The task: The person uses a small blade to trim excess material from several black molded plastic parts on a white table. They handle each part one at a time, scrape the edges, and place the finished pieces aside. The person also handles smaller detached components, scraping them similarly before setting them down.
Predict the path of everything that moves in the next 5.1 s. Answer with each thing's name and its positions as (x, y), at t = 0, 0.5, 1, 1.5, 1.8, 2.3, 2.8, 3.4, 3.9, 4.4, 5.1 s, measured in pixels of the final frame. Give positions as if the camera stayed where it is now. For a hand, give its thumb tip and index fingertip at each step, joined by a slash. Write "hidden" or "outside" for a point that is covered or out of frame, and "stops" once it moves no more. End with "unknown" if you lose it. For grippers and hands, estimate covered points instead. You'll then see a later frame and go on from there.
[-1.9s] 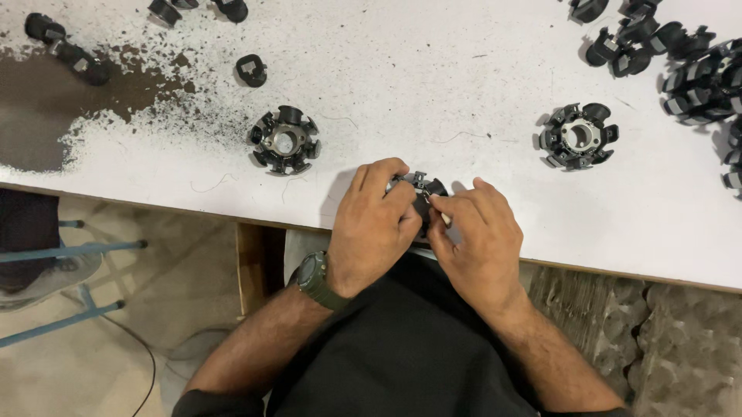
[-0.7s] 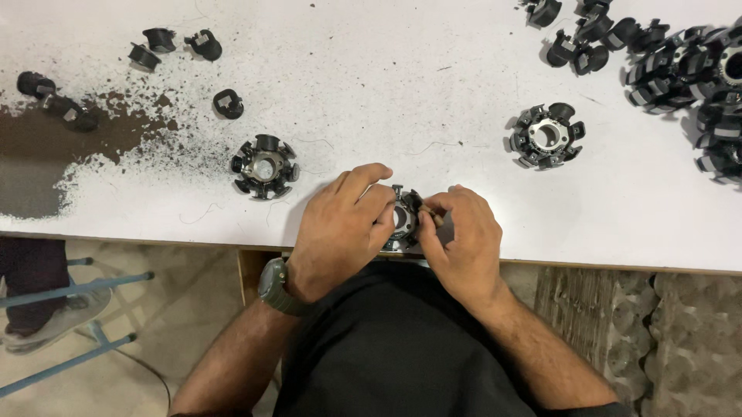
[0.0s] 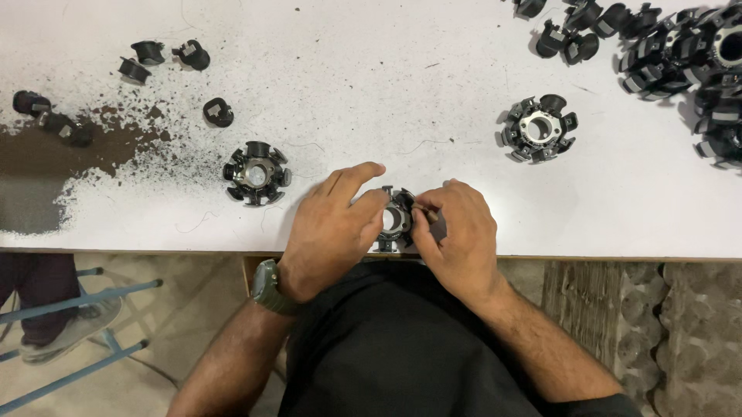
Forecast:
small blade with taped handle: (427, 213) (424, 230) (424, 231) (413, 221) (458, 200) (438, 211) (406, 219) (401, 217) (404, 221) (405, 219) (417, 215)
black stator core with metal ring: (390, 219) (395, 225) (393, 226) (397, 226) (433, 202) (463, 153) stops
black stator core with metal ring: (256, 174) (256, 174) (256, 174) (256, 174) (256, 174) (357, 215) (366, 212) stops
left hand: (379, 212)/(384, 199) (384, 209)/(384, 197) (379, 223)/(380, 214) (389, 230)/(387, 217) (313, 184)/(257, 146) (384, 247)/(362, 183) (374, 216)/(368, 204) (377, 211)/(371, 204) (375, 213)/(369, 211) (377, 211)/(372, 208) (365, 212)/(354, 201)
right hand: (416, 211)/(421, 201) (414, 226)/(418, 216) (412, 231)/(414, 222) (412, 229)/(412, 221) (446, 196)/(451, 186) (437, 222)/(445, 208) (399, 221)/(399, 209) (392, 217)/(394, 206) (396, 222)/(397, 211) (397, 219)/(396, 208) (405, 213)/(408, 203)

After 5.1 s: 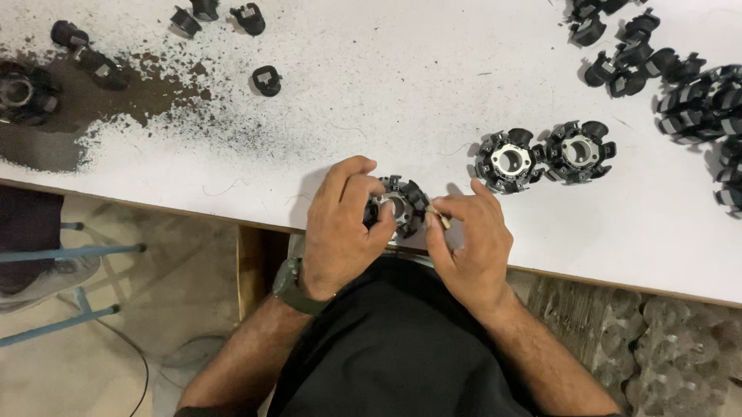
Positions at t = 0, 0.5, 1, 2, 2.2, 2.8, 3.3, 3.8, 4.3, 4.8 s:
small blade with taped handle: (439, 217) (429, 210) (428, 207) (411, 207) (403, 201) (535, 233) (589, 226) (600, 229) (649, 248) (679, 237)
black stator core with metal ring: (509, 161) (509, 161) (509, 161) (509, 161) (509, 161) (509, 161) (509, 161) (509, 161) (609, 153) (679, 153)
black stator core with metal ring: (395, 207) (395, 207) (397, 210) (403, 214) (404, 215) (510, 233) (522, 224) (518, 159) (615, 144) (685, 145)
black stator core with metal ring: (579, 152) (579, 152) (579, 152) (579, 152) (579, 152) (579, 152) (579, 152) (579, 152) (602, 162) (674, 160)
left hand: (388, 206)/(380, 193) (386, 200)/(384, 185) (386, 205)/(389, 193) (376, 209)/(379, 201) (380, 215)/(381, 205) (493, 237)/(501, 163) (499, 276)/(507, 234) (505, 208)/(496, 169) (581, 194)/(579, 157) (554, 228)/(580, 159)
right hand: (427, 213)/(434, 203) (418, 209)/(426, 201) (418, 209)/(423, 198) (408, 221)/(411, 210) (408, 217)/(410, 206) (529, 234)/(543, 225) (589, 237)/(609, 233) (601, 242)/(622, 238) (647, 257)/(667, 261) (673, 243)/(693, 242)

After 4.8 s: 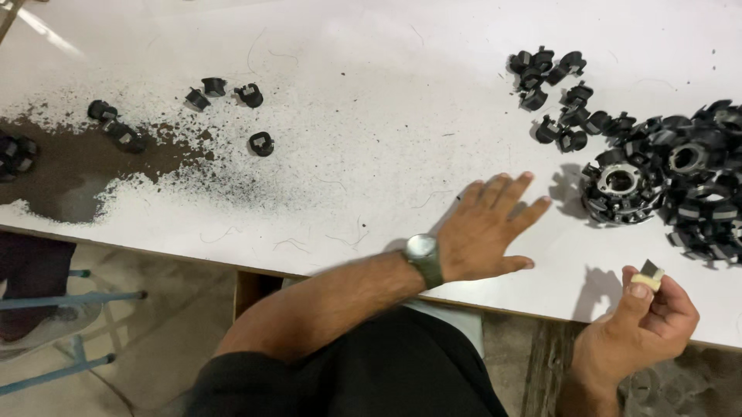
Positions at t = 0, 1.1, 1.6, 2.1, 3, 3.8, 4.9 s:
small blade with taped handle: (647, 277) (554, 158) (532, 145) (697, 183) (511, 235) (484, 241) (418, 247)
black stator core with dark ring: hidden (518, 150) (527, 157) (661, 189) stops
small black plastic bobbin: (261, 144) (261, 144) (261, 144) (261, 144) hidden (364, 214) (404, 263)
small black plastic bobbin: (249, 95) (249, 95) (249, 95) (249, 95) (411, 166) (425, 189) (425, 189)
left hand: (531, 269)/(548, 205) (286, 230)/(275, 211) (283, 255)/(277, 238) (144, 115)/(110, 97) (420, 204)/(422, 176) (346, 230)/(376, 213) (370, 296)/(363, 289)
right hand: (641, 282)/(661, 281) (549, 164)/(555, 156) (507, 179)/(522, 156) (644, 214)/(674, 198) (511, 250)/(518, 228) (496, 259)/(486, 251) (397, 278)/(413, 254)

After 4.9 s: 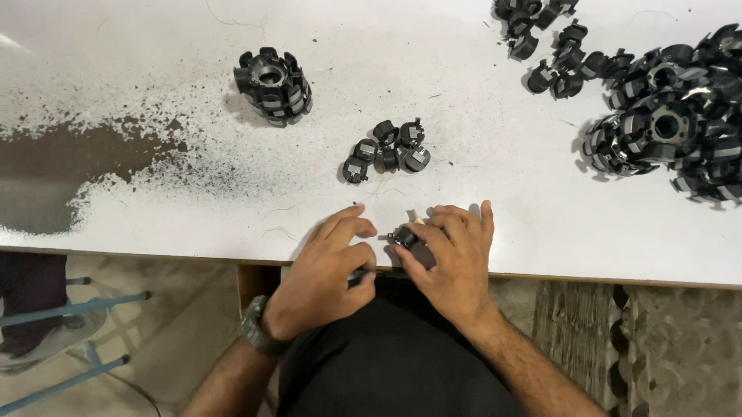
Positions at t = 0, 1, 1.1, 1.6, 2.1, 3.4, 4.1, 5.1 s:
small blade with taped handle: (416, 219) (423, 264) (423, 265) (420, 266) (413, 262) (415, 226) (419, 273) (452, 229)
small black plastic bobbin: (403, 237) (407, 238) (406, 237) (405, 237) (403, 242) (399, 244) (407, 247) (438, 214)
left hand: (373, 274)/(364, 269) (393, 257)/(393, 247) (393, 256)/(394, 249) (392, 254)/(392, 247) (392, 257)/(393, 249) (386, 259)/(390, 247) (396, 258)/(389, 254) (379, 199)/(360, 197)
right hand: (398, 253)/(411, 227) (417, 264)/(421, 256) (416, 265)/(420, 256) (415, 267)/(419, 260) (413, 266)/(413, 265) (400, 263)/(408, 236) (414, 275)/(420, 263) (446, 240)/(449, 230)

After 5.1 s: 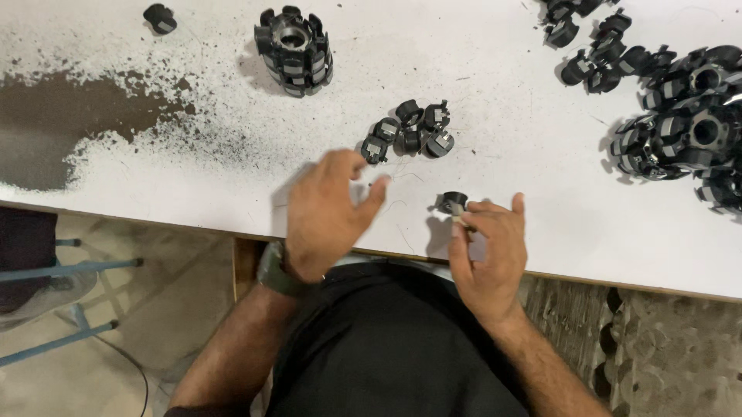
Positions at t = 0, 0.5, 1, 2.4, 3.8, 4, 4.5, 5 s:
small blade with taped handle: (463, 220) (451, 206) (437, 209) (418, 255) (431, 210) (425, 212) (418, 215) (416, 258)
small black plastic bobbin: (453, 204) (499, 196) stops
small black plastic bobbin: (373, 149) (413, 214) (412, 225) (408, 224) (409, 230) (405, 231) stops
left hand: (390, 183)/(371, 179) (405, 230)/(414, 201) (395, 249)/(397, 234) (392, 240)/(393, 235) (381, 239)/(383, 232) (383, 250)/(384, 239) (357, 248)/(356, 239) (389, 246)/(389, 228)
right hand: (454, 230)/(460, 221) (432, 243)/(436, 216) (417, 245)/(428, 226) (415, 257)/(419, 256) (404, 244)/(417, 222) (401, 246)/(413, 223) (399, 251)/(410, 227) (410, 259)/(415, 248)

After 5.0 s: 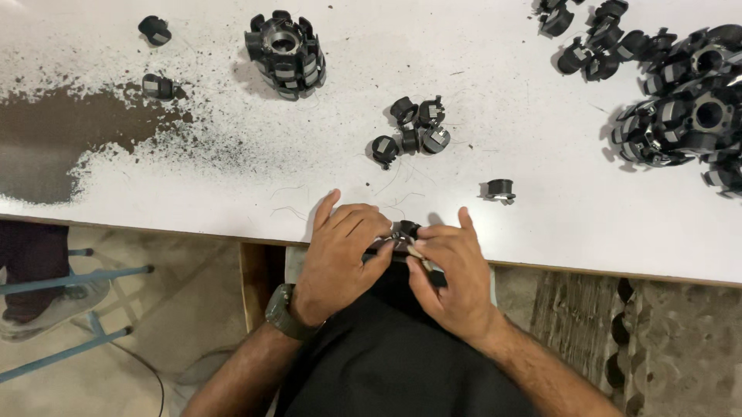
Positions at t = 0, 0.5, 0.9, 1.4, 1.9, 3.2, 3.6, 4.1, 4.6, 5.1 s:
small blade with taped handle: (419, 256) (414, 249) (467, 202) (427, 201) (435, 210) (423, 253) (423, 253) (418, 247) (440, 207) (427, 205)
small black plastic bobbin: (405, 234) (409, 232) (462, 186) stops
small black plastic bobbin: (384, 149) (384, 149) (384, 149) (395, 215) hidden (411, 225) (410, 224) (408, 226) (409, 221) (403, 224)
left hand: (392, 244)/(391, 227) (395, 245)/(392, 239) (396, 168)/(372, 139) (398, 218)/(392, 196) (407, 246)/(414, 224) (402, 241)/(399, 236) (394, 238)/(392, 236) (393, 239)/(392, 234) (384, 223)/(379, 210) (383, 234)/(384, 222)
right hand: (414, 257)/(418, 246) (414, 256)/(415, 248) (460, 213)/(459, 203) (408, 242)/(419, 213) (413, 244)/(429, 225) (419, 253)/(421, 245) (418, 252)/(420, 245) (415, 251)/(413, 246) (424, 241)/(426, 224) (403, 241)/(416, 217)

